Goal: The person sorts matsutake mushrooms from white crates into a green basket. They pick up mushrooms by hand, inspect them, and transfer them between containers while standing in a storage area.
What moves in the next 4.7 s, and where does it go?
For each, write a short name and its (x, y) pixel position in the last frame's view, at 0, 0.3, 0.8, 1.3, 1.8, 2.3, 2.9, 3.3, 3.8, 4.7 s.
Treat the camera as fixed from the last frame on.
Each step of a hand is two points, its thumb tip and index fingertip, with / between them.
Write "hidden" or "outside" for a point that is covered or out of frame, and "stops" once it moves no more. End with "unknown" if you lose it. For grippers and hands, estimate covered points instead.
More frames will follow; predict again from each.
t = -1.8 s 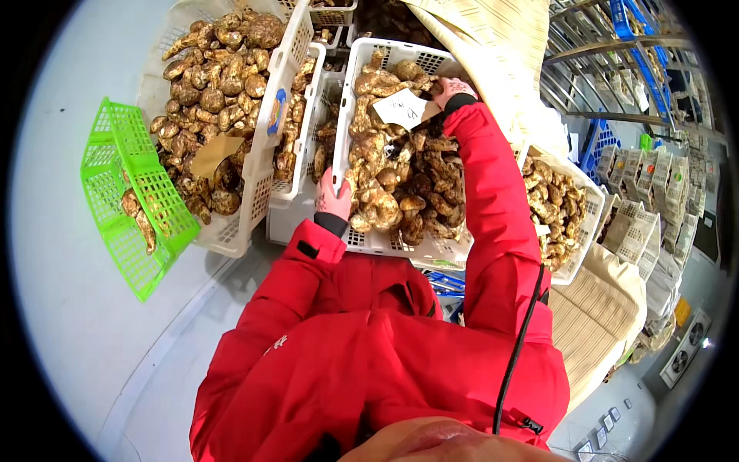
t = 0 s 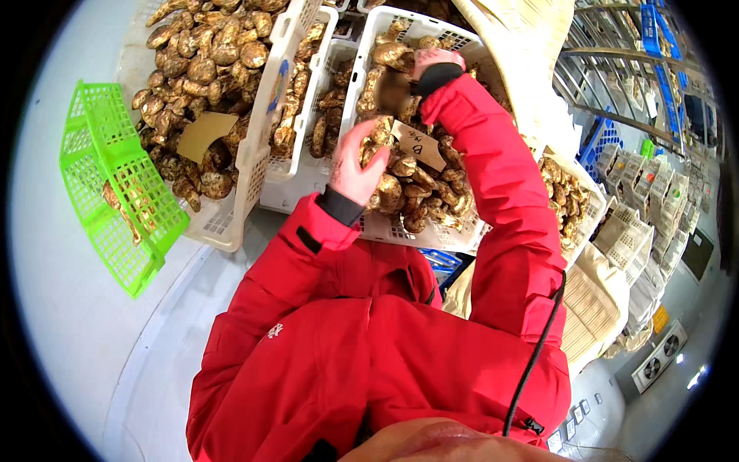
pale thick-stemmed matsutake mushroom: hidden hidden hidden hidden hidden hidden hidden (378, 66) (401, 109) (382, 123)
left hand: (372, 150)/(361, 126) (384, 88)/(383, 83) (384, 76)/(387, 74) (365, 215)/(369, 191) (393, 91)/(386, 66) (404, 68)/(391, 39) (396, 69)/(391, 50) (385, 79)/(369, 56) (373, 129)/(365, 106) (382, 168)/(391, 150)
right hand: (409, 65)/(413, 57) (416, 74)/(420, 64) (401, 111)/(418, 104) (433, 213)/(436, 179) (404, 39)/(427, 40) (419, 55)/(450, 46) (408, 47)/(429, 53) (435, 132)/(446, 111) (430, 129)/(431, 97) (446, 44)/(456, 53)

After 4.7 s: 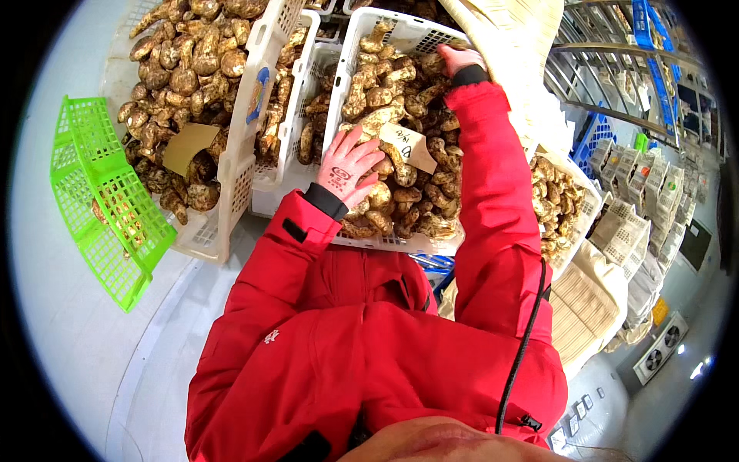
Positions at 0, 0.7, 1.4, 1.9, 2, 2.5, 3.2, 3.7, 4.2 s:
large brown-capped matsutake mushroom: hidden hidden hidden (416, 47) (427, 45) (388, 107) (358, 107) (82, 254) (86, 174)
left hand: (372, 175)/(381, 157) (383, 209)/(390, 187) (374, 199)/(376, 183) (374, 184)/(380, 170) (375, 171)/(380, 156) (379, 123)/(400, 126) (359, 135)/(364, 131) (101, 280)/(106, 274) (86, 190)/(77, 192)
right hand: (438, 46)/(449, 56) (397, 58)/(406, 47) (391, 70)/(406, 50) (413, 53)/(417, 34) (428, 48)/(431, 30) (415, 78)/(391, 71) (430, 58)/(434, 56) (422, 66)/(433, 53) (435, 51)/(445, 32)

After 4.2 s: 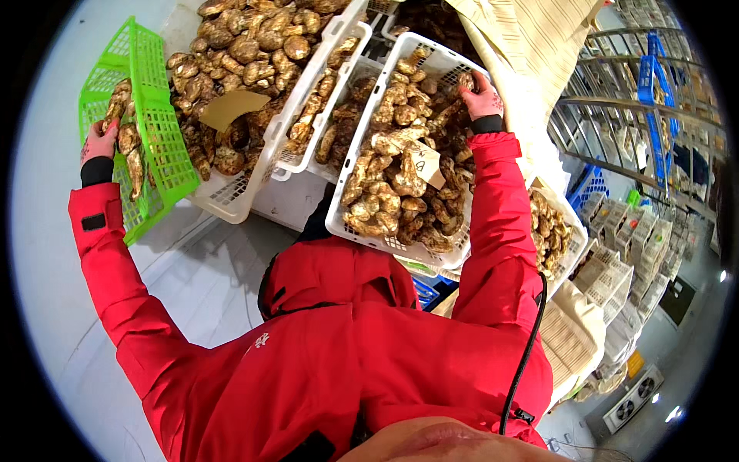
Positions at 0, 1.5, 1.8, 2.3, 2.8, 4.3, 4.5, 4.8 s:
slender matsutake mushroom: hidden hidden (482, 113) (486, 137) (487, 155) stops
left hand: (113, 121)/(101, 121) (400, 127)/(394, 127) (410, 111)/(413, 109) (408, 140)/(415, 138) (400, 162)/(401, 162) (381, 166)/(386, 165) (375, 165)/(382, 166) (386, 180)/(375, 179)
right hand: (462, 86)/(473, 71) (456, 119)/(458, 100) (512, 111)/(502, 104) (485, 146)/(477, 136) (447, 207)/(445, 196) (429, 209)/(427, 199) stops

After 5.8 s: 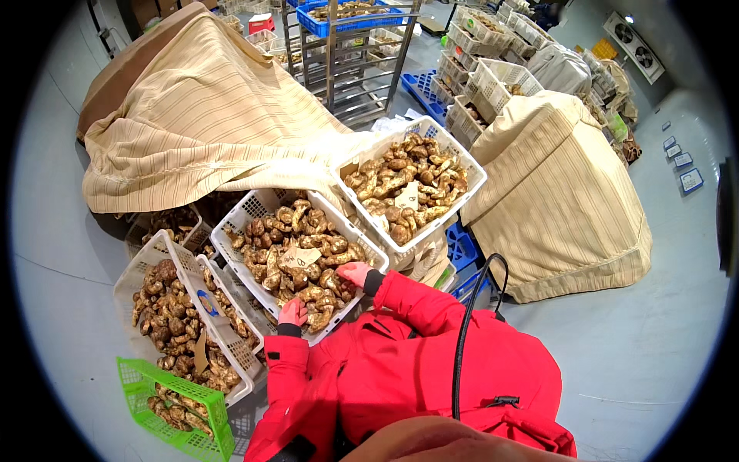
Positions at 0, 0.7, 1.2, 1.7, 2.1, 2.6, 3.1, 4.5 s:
left hand: (295, 299)/(298, 303) (297, 299)/(294, 307) (294, 301)/(300, 302) (293, 302)/(299, 303) (294, 301)/(301, 302) (299, 300)/(304, 297) (323, 307)/(311, 299) (335, 324)/(325, 314)
right hand: (342, 272)/(335, 272) (343, 270)/(336, 270) (343, 269)/(336, 271) (343, 271)/(336, 270) (345, 271)/(338, 271) (349, 266)/(343, 269) (322, 241)/(320, 224) (300, 230)/(290, 223)

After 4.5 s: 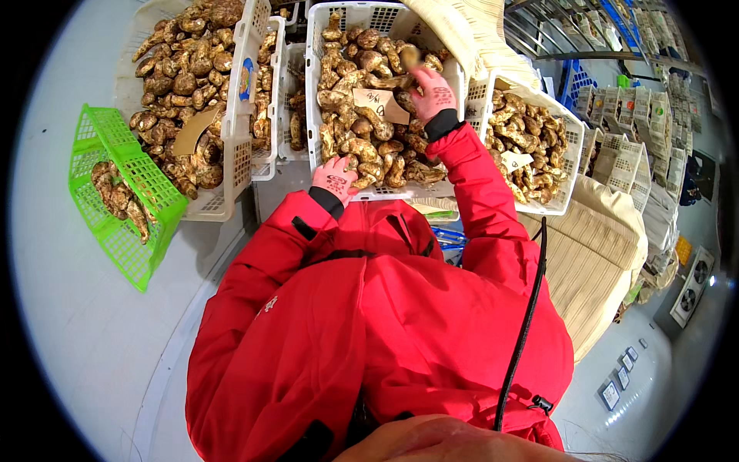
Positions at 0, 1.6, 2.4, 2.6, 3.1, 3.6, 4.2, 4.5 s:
white plastic crate of mushrooms: (381, 104) (380, 103) (369, 120) (423, 115) (565, 149) (548, 155) (560, 158) (547, 149)
left hand: (355, 192)/(354, 175) (312, 112)/(304, 99) (282, 132)/(280, 118) (307, 131)/(312, 111) (532, 142)/(535, 130) (497, 169)/(503, 167) (329, 163)/(335, 167) (304, 175)/(303, 179)
right hand: (415, 86)/(413, 71) (463, 109)/(473, 100) (474, 122)/(472, 116) (545, 160)/(544, 145) (625, 197)/(619, 187) (599, 198)/(600, 188) (612, 192)/(617, 189) (607, 136)/(601, 117)

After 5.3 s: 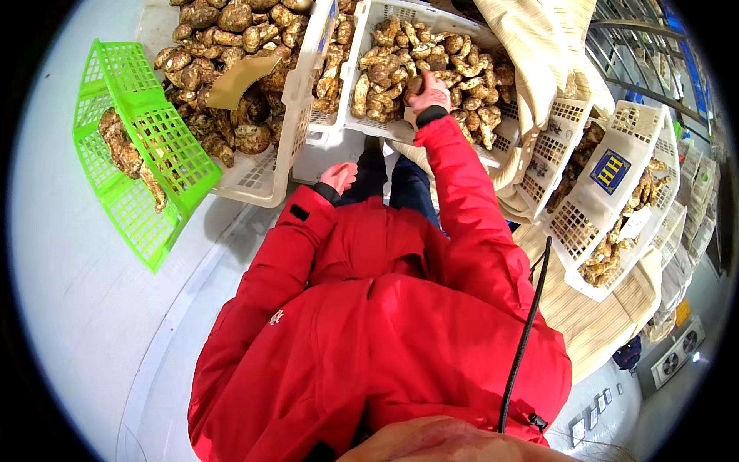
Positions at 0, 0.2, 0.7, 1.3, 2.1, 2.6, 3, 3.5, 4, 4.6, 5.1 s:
dark-capped matsutake mushroom: (416, 85) (428, 89) (407, 133) (392, 93) hidden hidden hidden hidden hidden hidden hidden
long-stemmed matsutake mushroom: hidden hidden hidden hidden (481, 91) (482, 95) (470, 112) (483, 118) (502, 104) hidden hidden
left hand: (344, 168)/(350, 165) (356, 154)/(361, 146) (398, 145)/(400, 146) (381, 113)/(383, 106) (405, 127)/(395, 107) (367, 99)/(366, 91) (439, 115)/(434, 83) (379, 99)/(374, 88) (417, 131)/(404, 115) (417, 116)/(406, 94) (421, 113)/(418, 97)
right hand: (413, 93)/(426, 70) (443, 94)/(450, 75) (416, 129)/(410, 113) (465, 104)/(466, 102) (469, 94)/(490, 89) (476, 98)/(496, 88) (500, 111)/(478, 104) (478, 134)/(495, 125) (495, 117)/(506, 112) (477, 131)/(482, 127) (470, 103)/(465, 97)

